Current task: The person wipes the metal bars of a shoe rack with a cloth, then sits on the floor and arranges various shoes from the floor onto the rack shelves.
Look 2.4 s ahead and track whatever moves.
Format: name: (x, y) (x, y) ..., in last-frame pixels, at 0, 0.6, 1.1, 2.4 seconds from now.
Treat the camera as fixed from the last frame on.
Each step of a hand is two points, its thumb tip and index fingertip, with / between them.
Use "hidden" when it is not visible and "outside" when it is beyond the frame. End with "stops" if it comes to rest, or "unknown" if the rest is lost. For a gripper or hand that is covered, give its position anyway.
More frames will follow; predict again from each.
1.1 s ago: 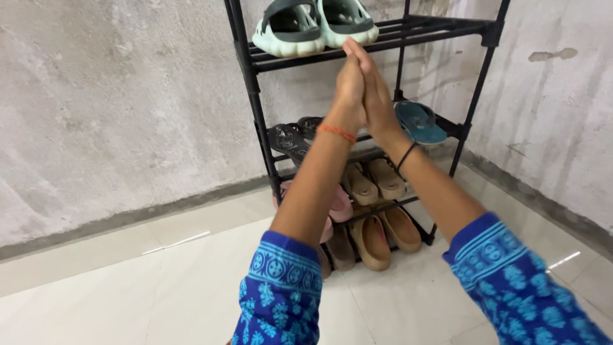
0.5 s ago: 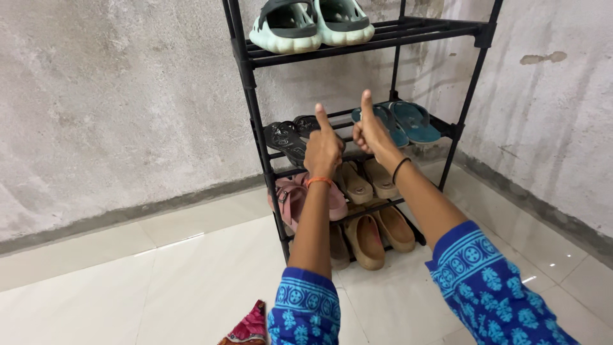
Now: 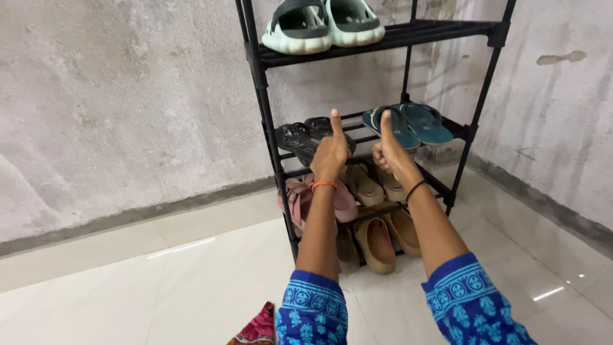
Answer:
left hand: (332, 113)/(348, 158) (348, 118)/(354, 158) (345, 110)/(356, 157) (354, 114)/(380, 156)
right hand: (391, 116)/(384, 158) (389, 101)/(386, 147) (382, 103)/(381, 148) (405, 84)/(386, 129)

